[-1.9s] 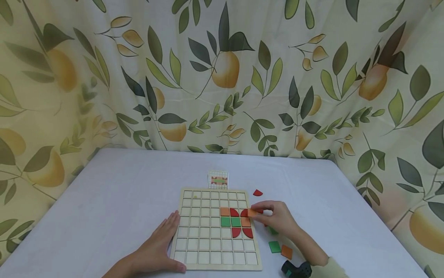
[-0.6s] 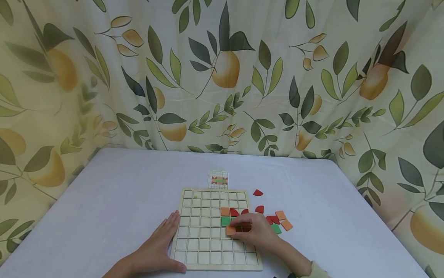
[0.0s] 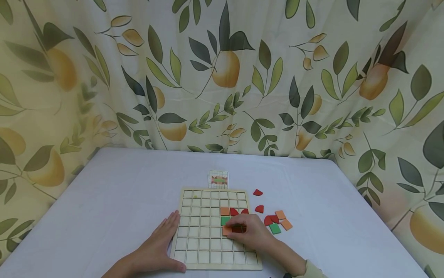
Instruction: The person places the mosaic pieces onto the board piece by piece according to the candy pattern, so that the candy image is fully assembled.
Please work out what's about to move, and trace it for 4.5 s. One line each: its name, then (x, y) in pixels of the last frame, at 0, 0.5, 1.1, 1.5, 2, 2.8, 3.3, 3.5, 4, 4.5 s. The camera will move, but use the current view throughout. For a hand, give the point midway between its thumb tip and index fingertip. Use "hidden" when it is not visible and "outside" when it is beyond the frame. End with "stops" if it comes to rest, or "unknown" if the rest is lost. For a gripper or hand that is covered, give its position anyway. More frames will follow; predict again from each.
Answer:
orange square tile: (280, 215) (280, 215) (280, 215) (280, 215) (280, 215) (280, 213) (280, 211) (279, 209) (265, 206) (251, 203)
right hand: (232, 230) (231, 231) (240, 226) (263, 215) (279, 210) (285, 210) (286, 209) (285, 208) (270, 205) (257, 203)

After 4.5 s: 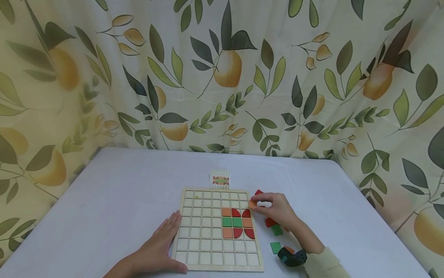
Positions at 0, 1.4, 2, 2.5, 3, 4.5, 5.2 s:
orange square tile: (253, 204) (220, 206) (217, 209) stops
right hand: (258, 204) (226, 205) (223, 209) (222, 211) (226, 208) (268, 222) (279, 228)

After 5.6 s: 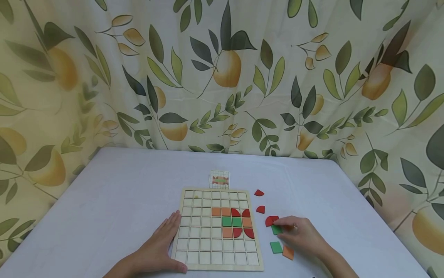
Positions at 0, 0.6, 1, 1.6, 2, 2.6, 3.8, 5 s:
green square tile: (276, 229) (277, 230) (277, 231) (270, 229) (259, 227) (247, 225) (221, 221) (217, 221)
right hand: (281, 229) (284, 230) (284, 231) (276, 228) (266, 226) (254, 224) (228, 221) (223, 221)

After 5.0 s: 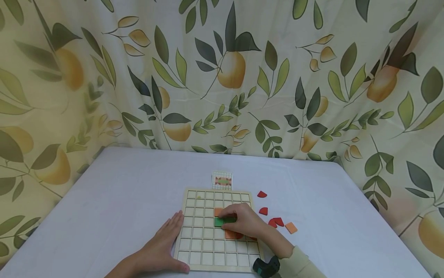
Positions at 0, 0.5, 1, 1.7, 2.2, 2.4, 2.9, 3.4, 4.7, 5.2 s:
orange square tile: hidden hidden hidden hidden (290, 227) (290, 227) (291, 228) (290, 228) (285, 222) (270, 220)
right hand: (226, 221) (237, 220) (253, 220) (276, 224) (292, 226) (296, 229) (300, 229) (299, 228) (291, 219) (276, 217)

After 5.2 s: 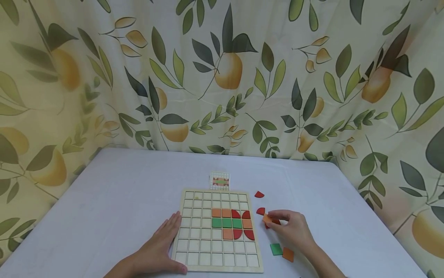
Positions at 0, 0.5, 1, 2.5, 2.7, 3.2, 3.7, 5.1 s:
orange square tile: (267, 220) (252, 221) (235, 227) (217, 232) stops
right hand: (273, 217) (258, 219) (240, 225) (222, 234) (223, 234) (240, 215) (256, 199) (266, 194)

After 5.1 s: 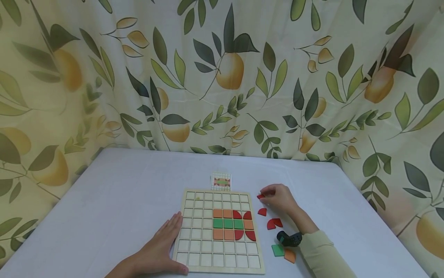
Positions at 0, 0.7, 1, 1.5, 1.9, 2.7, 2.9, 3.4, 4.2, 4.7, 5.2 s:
red quarter-circle tile: (261, 196) (265, 197) (265, 199) (264, 199) (262, 199) (250, 200) (244, 201) (230, 205) (212, 211) (209, 213) (208, 213)
right hand: (268, 195) (270, 197) (273, 194) (272, 197) (271, 198) (260, 197) (253, 199) (238, 203) (220, 209) (217, 211) (216, 212)

